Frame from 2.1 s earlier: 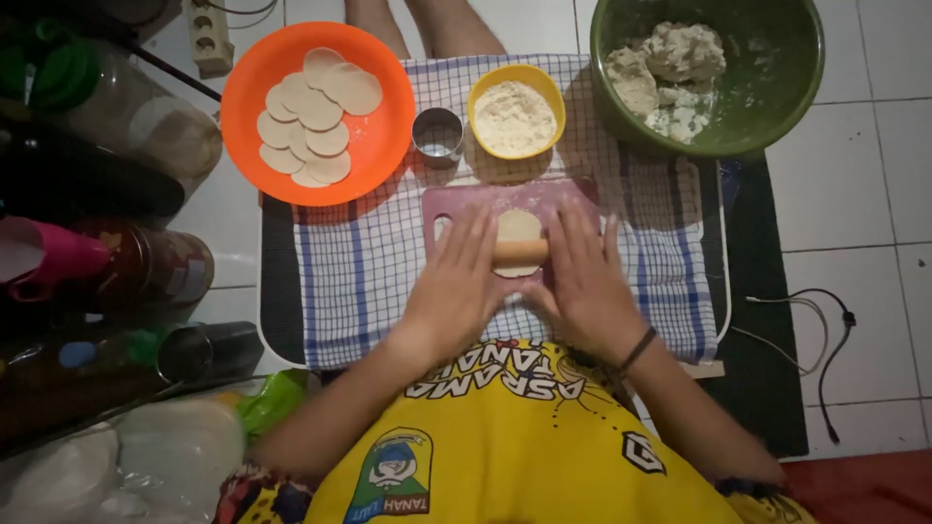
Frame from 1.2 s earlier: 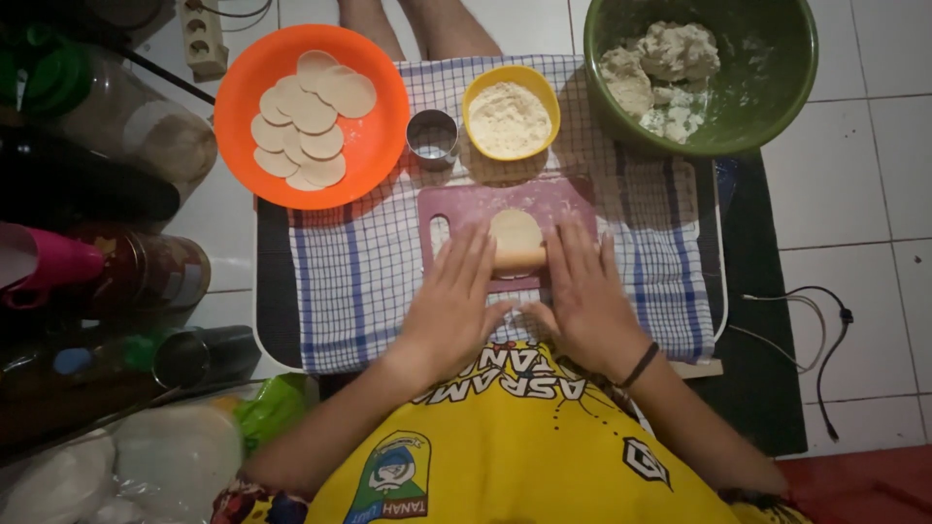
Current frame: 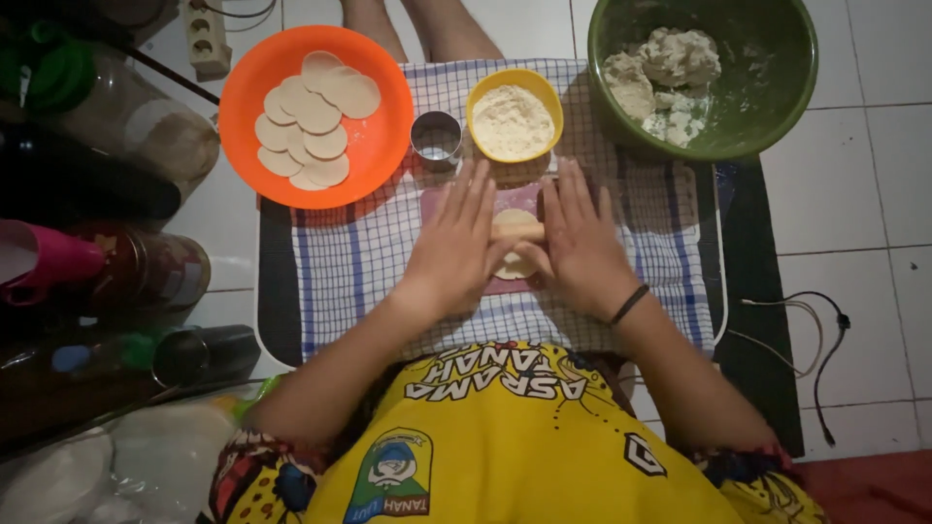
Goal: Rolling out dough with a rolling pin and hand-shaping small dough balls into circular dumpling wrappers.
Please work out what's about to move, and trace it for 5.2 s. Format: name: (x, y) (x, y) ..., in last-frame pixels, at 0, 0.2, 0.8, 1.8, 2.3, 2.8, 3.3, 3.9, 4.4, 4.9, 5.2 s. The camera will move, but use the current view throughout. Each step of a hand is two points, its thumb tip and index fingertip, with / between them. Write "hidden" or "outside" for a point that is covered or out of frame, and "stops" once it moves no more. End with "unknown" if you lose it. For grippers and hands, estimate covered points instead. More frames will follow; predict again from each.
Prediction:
wooden rolling pin: (517, 231) (520, 253) (517, 247) (517, 260) (516, 242) (514, 236) (516, 260) (516, 255) (518, 239) (518, 267) (517, 239)
left hand: (518, 242)/(491, 181) (523, 292)/(495, 226) (520, 269)/(492, 207) (523, 302)/(493, 240) (521, 263)/(490, 197) (519, 251)/(489, 188) (522, 303)/(494, 240) (525, 288)/(493, 216) (520, 246)/(491, 188) (528, 316)/(496, 248) (517, 250)/(489, 191)
right hand: (515, 248)/(547, 178) (518, 295)/(549, 218) (516, 268)/(545, 198) (514, 306)/(544, 229) (513, 266)/(542, 192) (511, 255)/(539, 186) (516, 311)/(543, 231) (512, 291)/(542, 214) (517, 255)/(544, 186) (517, 318)/(544, 240) (517, 257)/(542, 187)

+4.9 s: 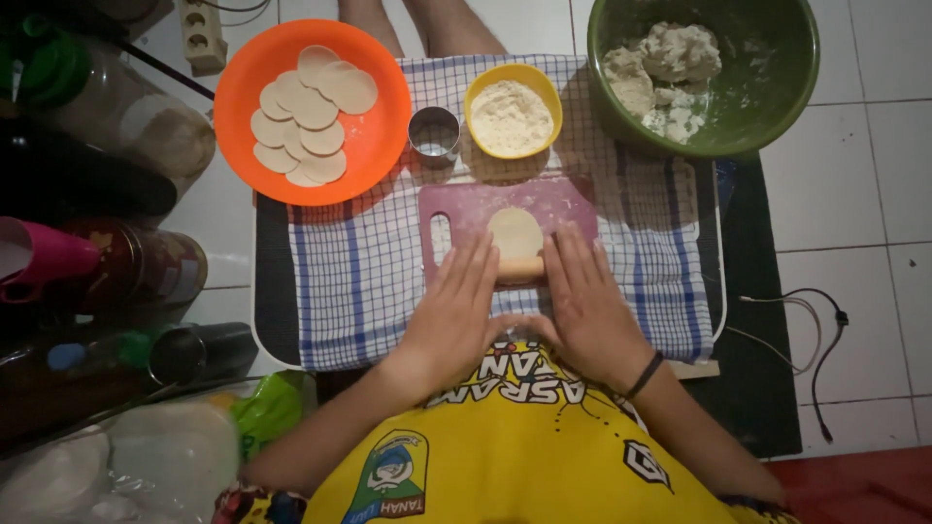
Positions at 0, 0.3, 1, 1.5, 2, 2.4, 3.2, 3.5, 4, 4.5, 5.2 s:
wooden rolling pin: (518, 268) (517, 239) (516, 245) (517, 269) (515, 243) (516, 261) (515, 266) (514, 240) (516, 262) (514, 227) (516, 242)
left hand: (528, 317)/(496, 248) (517, 251)/(490, 191) (521, 261)/(493, 197) (523, 309)/(496, 247) (516, 250)/(487, 191) (520, 289)/(494, 225) (523, 303)/(495, 235) (518, 246)/(491, 188) (519, 294)/(493, 231) (507, 220)/(481, 174) (517, 242)/(498, 193)
right hand: (517, 319)/(545, 241) (517, 258)/(542, 188) (513, 261)/(540, 192) (508, 324)/(541, 240) (513, 263)/(541, 185) (509, 303)/(538, 222) (511, 312)/(539, 228) (508, 259)/(543, 177) (509, 308)/(538, 225) (519, 226)/(542, 159) (516, 245)/(543, 175)

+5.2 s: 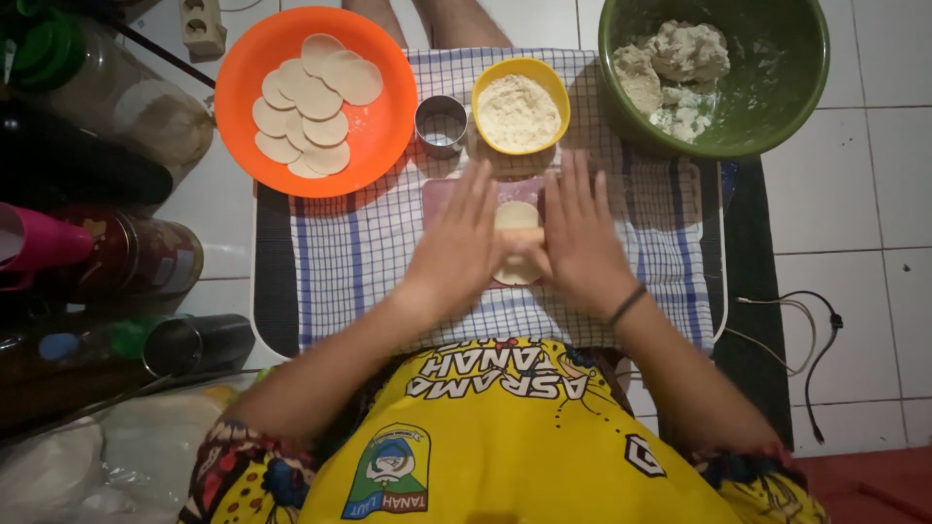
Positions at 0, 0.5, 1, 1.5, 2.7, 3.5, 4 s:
wooden rolling pin: (520, 237) (522, 252) (521, 246) (520, 239) (519, 231) (519, 223) (521, 260)
left hand: (521, 237)/(503, 187) (525, 273)/(501, 208) (525, 259)/(497, 196) (522, 247)/(497, 191) (521, 231)/(496, 178) (517, 223)/(486, 172) (527, 290)/(500, 228)
right hand: (519, 241)/(548, 171) (516, 279)/(547, 205) (519, 264)/(546, 199) (518, 252)/(541, 187) (522, 236)/(543, 172) (524, 222)/(548, 159) (517, 298)/(545, 226)

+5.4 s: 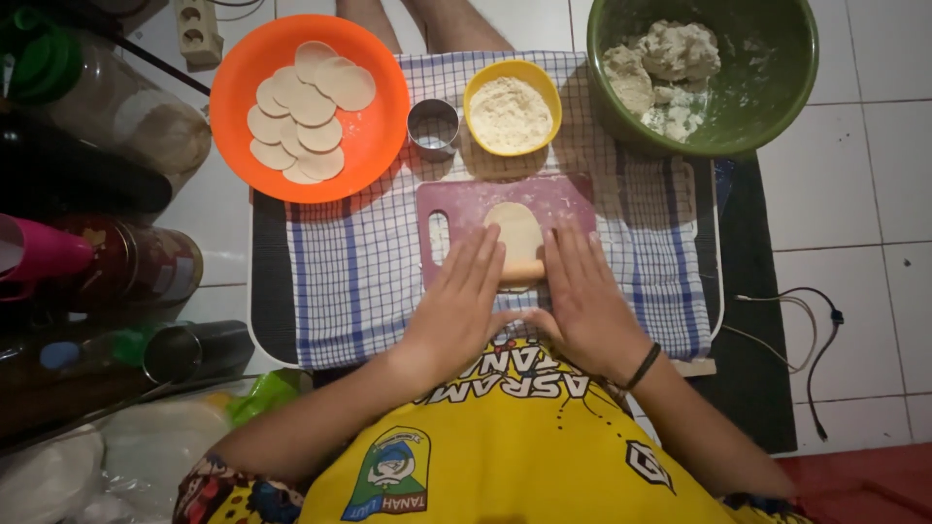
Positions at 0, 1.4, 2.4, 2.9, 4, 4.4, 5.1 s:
wooden rolling pin: (520, 271) (517, 258) (515, 262) (514, 241) (515, 251) (515, 238) (515, 249)
left hand: (527, 313)/(504, 244) (524, 275)/(495, 212) (521, 281)/(495, 222) (512, 246)/(490, 190) (521, 265)/(494, 204) (518, 235)/(491, 182) (515, 261)/(491, 202)
right hand: (517, 317)/(546, 238) (513, 281)/(541, 210) (509, 293)/(537, 215) (508, 259)/(539, 181) (511, 278)/(536, 202) (513, 250)/(541, 179) (510, 269)/(533, 198)

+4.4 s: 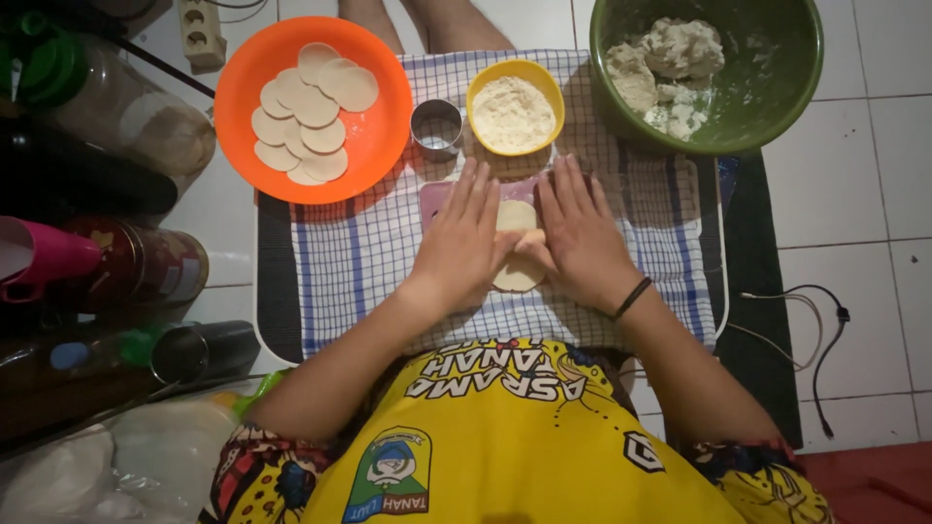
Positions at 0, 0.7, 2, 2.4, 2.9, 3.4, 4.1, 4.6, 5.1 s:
wooden rolling pin: (518, 237) (518, 248) (518, 240) (518, 249) (518, 253) (519, 236) (524, 275) (525, 297) (524, 305)
left hand: (521, 235)/(494, 182) (519, 260)/(494, 201) (520, 241)/(495, 185) (519, 259)/(495, 199) (525, 267)/(499, 206) (522, 231)/(491, 183) (502, 243)/(499, 200) (521, 226)/(508, 213) (541, 224)/(527, 222)
right hand: (517, 249)/(544, 178) (513, 269)/(536, 197) (511, 255)/(541, 182) (512, 272)/(540, 195) (512, 278)/(540, 202) (520, 239)/(539, 172) (541, 288)/(536, 258) (548, 293)/(534, 273) (546, 295)/(534, 281)

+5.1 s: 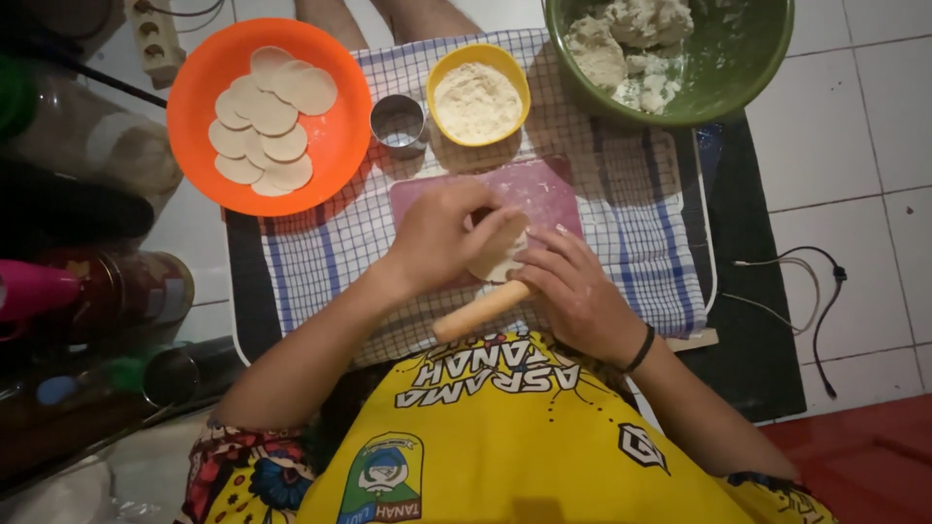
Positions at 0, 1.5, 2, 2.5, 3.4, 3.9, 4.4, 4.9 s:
wooden rolling pin: (504, 298) (601, 168) stops
flattened piece of dough: (499, 250) (500, 200) (499, 198) (490, 206) (489, 206) (473, 214) stops
left hand: (514, 215)/(500, 214) (526, 242)/(516, 230) (511, 217)/(510, 210) (480, 196)/(483, 192) (471, 194)/(475, 188) (483, 201)/(489, 190) (478, 189)/(481, 185) (474, 191)/(472, 181)
right hand: (527, 286)/(513, 273) (597, 202)/(608, 174) (527, 250)/(535, 214) (520, 242)/(523, 233) (536, 217)/(542, 218) (479, 192)/(480, 193) (531, 202)/(523, 193) (536, 236)/(528, 226)

